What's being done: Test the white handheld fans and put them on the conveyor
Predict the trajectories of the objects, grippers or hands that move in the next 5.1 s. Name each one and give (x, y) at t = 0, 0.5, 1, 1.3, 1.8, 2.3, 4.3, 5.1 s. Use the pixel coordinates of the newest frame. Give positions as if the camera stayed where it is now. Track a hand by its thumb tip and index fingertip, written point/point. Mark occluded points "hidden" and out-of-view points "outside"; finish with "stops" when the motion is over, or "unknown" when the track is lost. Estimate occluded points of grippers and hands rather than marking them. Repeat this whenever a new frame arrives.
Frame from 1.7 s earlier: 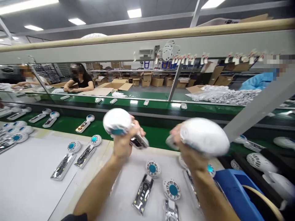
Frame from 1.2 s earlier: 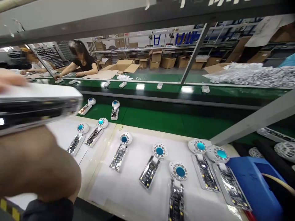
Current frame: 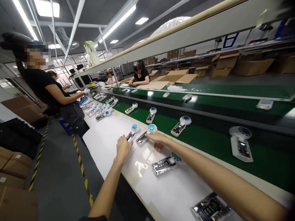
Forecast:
white handheld fan: (132, 133) (141, 126) (159, 113) (204, 112) (235, 113) (217, 118) hidden (265, 123)
white handheld fan: (146, 135) (147, 132) (208, 124) (260, 151) outside outside hidden outside
right hand: (146, 135)/(150, 140) (142, 131)/(144, 134) (207, 124)/(198, 124) (247, 152)/(239, 140) outside outside unknown

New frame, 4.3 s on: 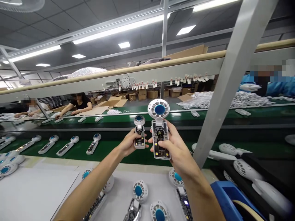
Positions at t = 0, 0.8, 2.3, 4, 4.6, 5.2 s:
white handheld fan: hidden (111, 139) (116, 138) hidden (66, 154) (66, 154)
white handheld fan: (160, 130) (138, 137) (133, 135) (124, 142) (100, 162) (100, 162)
white handheld fan: hidden hidden (125, 140) (125, 140) (106, 145) (65, 156)
white handheld fan: hidden (168, 144) (168, 144) (168, 144) (116, 160) (106, 155)
right hand: (157, 139)/(159, 120) (145, 144)/(136, 135) (135, 145)/(140, 127) (140, 136)/(143, 134) (132, 160)/(134, 155) (130, 147)/(129, 145)

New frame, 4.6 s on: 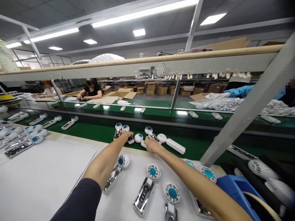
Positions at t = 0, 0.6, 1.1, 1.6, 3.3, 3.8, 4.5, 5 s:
white handheld fan: (142, 125) (125, 125) (137, 124) (140, 127) hidden hidden hidden hidden
white handheld fan: (143, 142) (144, 134) (155, 123) (161, 121) (198, 124) (166, 129) (136, 134) (136, 134)
white handheld fan: (171, 144) (171, 144) (171, 144) (171, 144) (171, 144) (122, 136) (118, 124) (126, 127)
white handheld fan: (240, 152) (240, 152) (240, 152) (240, 152) (240, 152) (240, 152) (240, 152) (151, 129)
right hand: (144, 147)/(146, 144) (148, 134)/(146, 133) (159, 135)/(161, 121) (163, 137)/(165, 122) (182, 130)/(186, 116) unknown

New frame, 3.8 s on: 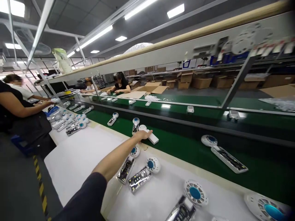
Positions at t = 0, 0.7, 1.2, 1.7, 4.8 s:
white handheld fan: (197, 131) (118, 117) stops
white handheld fan: (148, 134) (147, 121) (160, 127) (188, 128) (166, 124)
white handheld fan: (224, 153) (224, 153) (202, 139) (275, 133) hidden
left hand: (149, 133)/(145, 134) (150, 121)/(149, 119) (168, 126)/(160, 124) (192, 143)/(175, 120) (174, 122)/(172, 122)

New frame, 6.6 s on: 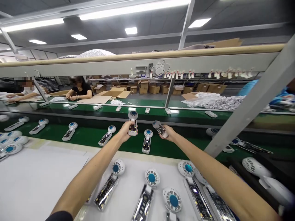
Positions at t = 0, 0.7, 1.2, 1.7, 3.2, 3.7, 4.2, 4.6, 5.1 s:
white handheld fan: (133, 123) hidden (149, 118) (145, 120) hidden hidden (124, 138) stops
white handheld fan: (159, 128) (171, 126) (162, 121) (161, 122) hidden (151, 136) (148, 138) stops
white handheld fan: (218, 139) (218, 139) (218, 139) (218, 139) (218, 139) (218, 139) (167, 134) (171, 132) (162, 121)
white handheld fan: (250, 146) (250, 146) (250, 146) (250, 146) (250, 146) (250, 146) (181, 137) (194, 121) (199, 115)
left hand: (137, 123)/(137, 124) (145, 140)/(138, 122) (147, 139)/(141, 120) (147, 141)/(139, 120) unknown
right hand: (156, 126)/(156, 129) (162, 136)/(164, 118) (161, 135)/(163, 118) (161, 139)/(164, 117) unknown

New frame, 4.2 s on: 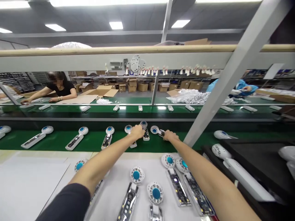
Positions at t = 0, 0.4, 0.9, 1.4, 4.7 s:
white handheld fan: (145, 131) (145, 128) hidden (96, 100) (112, 133)
white handheld fan: (161, 132) (160, 116) (157, 111) (138, 114) (139, 130)
left hand: (143, 129)/(140, 127) (148, 127)/(146, 127) (128, 128)/(122, 115) (123, 132)/(112, 116) (115, 128)/(112, 126)
right hand: (162, 133)/(166, 132) (155, 116)/(155, 119) (153, 123)/(154, 111) (143, 129)/(148, 115) (139, 126)/(136, 129)

